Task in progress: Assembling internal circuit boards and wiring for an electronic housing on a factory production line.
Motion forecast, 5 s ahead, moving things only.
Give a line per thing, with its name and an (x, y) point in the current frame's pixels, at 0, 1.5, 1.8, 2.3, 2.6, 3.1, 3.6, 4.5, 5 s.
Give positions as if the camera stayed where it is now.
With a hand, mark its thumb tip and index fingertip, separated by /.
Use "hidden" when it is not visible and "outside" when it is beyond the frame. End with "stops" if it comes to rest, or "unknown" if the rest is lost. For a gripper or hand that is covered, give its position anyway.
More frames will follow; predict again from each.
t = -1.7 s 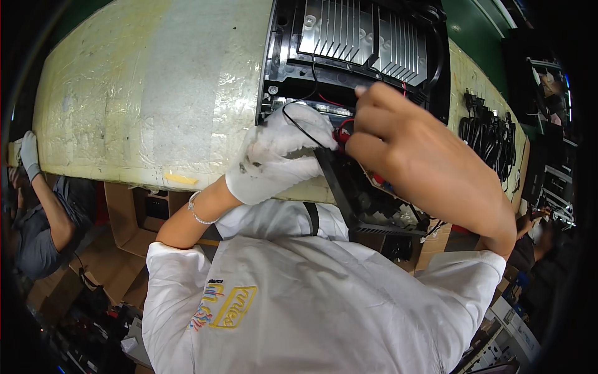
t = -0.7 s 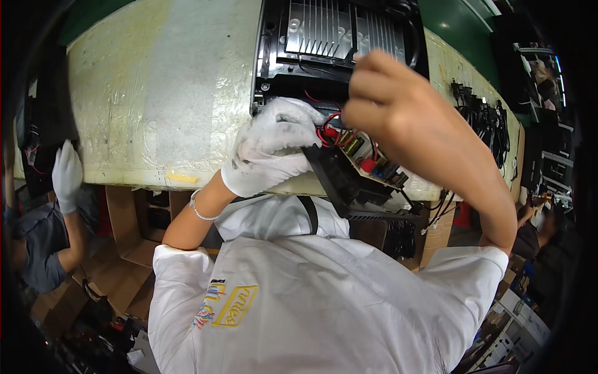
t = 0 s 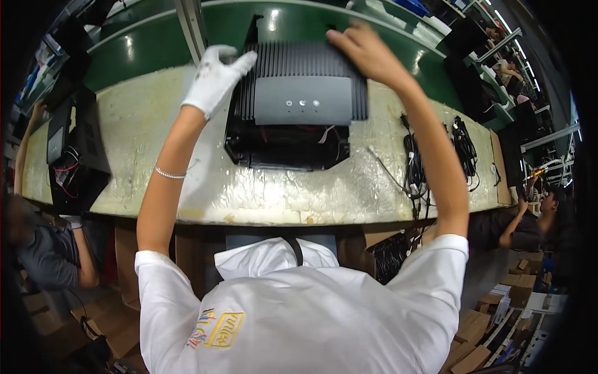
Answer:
black ribbed cover with circuit board: (301, 84) (369, 18) stops
black housing with heat sink: (82, 157) (82, 157) (76, 162) (155, 163) (165, 176) (282, 146) (298, 113) stops
black ribbed cover with circuit board: (59, 133) (59, 133) (59, 133) (128, 118) (149, 131) (298, 88) (311, 63) (295, 207) (294, 206)
bundled black power cord: hidden hidden hidden hidden hidden hidden hidden (466, 156) (465, 141)
left hand: (259, 61)/(231, 52) (191, 26)/(187, 17) (100, 148)/(89, 157) (114, 160)/(78, 153) (115, 144)/(111, 140) (265, 72)/(246, 65) (258, 65)/(247, 64) (256, 241)/(244, 209) (296, 200)/(301, 169)
right hand: (336, 36)/(348, 43) (225, 107)/(235, 104) (180, 176)/(186, 162) (199, 172)/(187, 140) (227, 186)/(221, 171) (319, 198)/(322, 180) (356, 97)/(359, 70) (423, 168)/(433, 174) (474, 153)/(468, 158)

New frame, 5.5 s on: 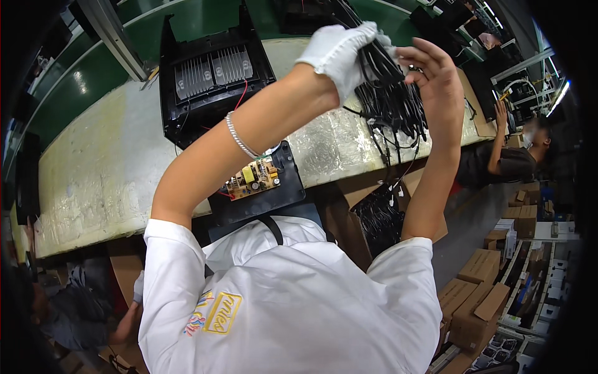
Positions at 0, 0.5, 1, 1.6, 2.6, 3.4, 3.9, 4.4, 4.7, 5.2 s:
bundled black power cord: (378, 61) (339, 12) (289, 17) (218, 39) (239, 68) (252, 70) (249, 68) (223, 47) (254, 50) (254, 50)
left hand: (371, 19)/(377, 33) outside outside outside (200, 13)/(193, 31) (223, 24)/(226, 29) (223, 30)/(228, 36) (216, 17)/(227, 28) (231, 79)/(219, 59) (259, 142)/(268, 138)
right hand: (426, 62)/(403, 42) (368, 116)/(344, 117) (293, 150)/(293, 150) (200, 125)/(201, 119) (278, 142)/(276, 136) (278, 156)/(274, 155) (279, 159)/(276, 156) (271, 162)/(268, 153) (352, 104)/(344, 97) (345, 103)/(340, 98)

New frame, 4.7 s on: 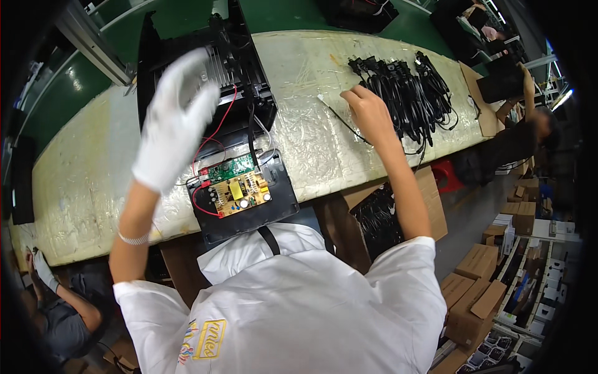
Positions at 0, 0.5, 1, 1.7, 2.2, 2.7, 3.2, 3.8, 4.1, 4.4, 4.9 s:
thin white zip tie: hidden hidden hidden (276, 139) (286, 133) (251, 134) (269, 140) (271, 142) (274, 143) (280, 138) (275, 140)
left hand: (212, 87)/(199, 61) (250, 150)/(260, 144) (265, 144)/(272, 140) (262, 146)/(264, 146) (257, 145)/(256, 142) (246, 141)/(242, 141) (255, 148)/(266, 134) (247, 156)/(262, 133) (258, 154)/(272, 137) (268, 145)/(273, 136) (270, 134)/(250, 128)
right hand: (353, 104)/(344, 96) (345, 102)/(340, 96) (352, 96)/(347, 91) (279, 142)/(279, 142) (296, 134)/(294, 131) (269, 157)/(262, 149) (277, 143)/(275, 137) (280, 143)/(279, 138) (280, 142)/(280, 136) (288, 137)/(288, 134) (285, 138)/(287, 137)

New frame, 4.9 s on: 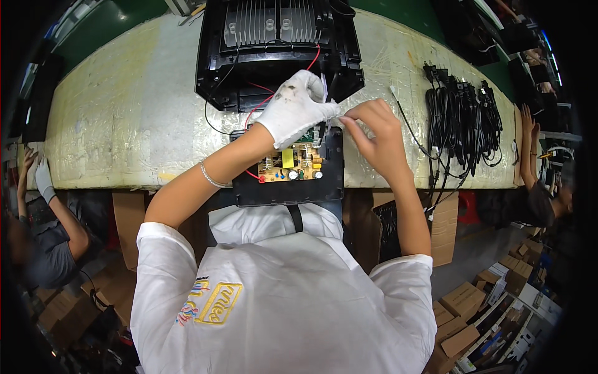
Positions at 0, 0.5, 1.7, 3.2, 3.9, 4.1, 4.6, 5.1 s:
black ribbed cover with circuit board: (289, 165) (289, 165) (318, 182) (333, 170) (323, 170) stops
left hand: (337, 110)/(316, 97) (290, 173)/(276, 131) (277, 227)/(279, 208) (279, 154)/(269, 136) (272, 150)/(269, 128) (272, 148)/(270, 128) (273, 150)/(271, 130) (270, 150)/(270, 134)
right hand: (350, 120)/(353, 119) (361, 124)/(370, 105) (265, 130)/(259, 125) (313, 135)/(287, 127) (300, 128)/(287, 120) (303, 128)/(294, 121) (294, 125)/(284, 117) (298, 119)/(287, 109)

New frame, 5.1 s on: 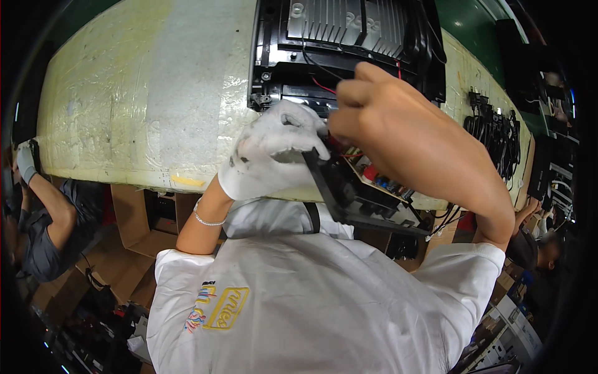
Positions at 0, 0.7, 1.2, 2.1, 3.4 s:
black housing with heat sink: (346, 49) (346, 49) (336, 56) outside hidden
black ribbed cover with circuit board: (366, 190) (372, 76) (342, 11) outside hidden
thin white zip tie: hidden hidden (381, 106) outside hidden
left hand: (314, 168)/(319, 152) (317, 54)/(264, 3) (307, 76)/outside unknown
right hand: (358, 146)/(351, 135) (499, 120)/(510, 110) (418, 74)/(429, 33) (425, 11)/(435, 11) (248, 89)/(273, 86)

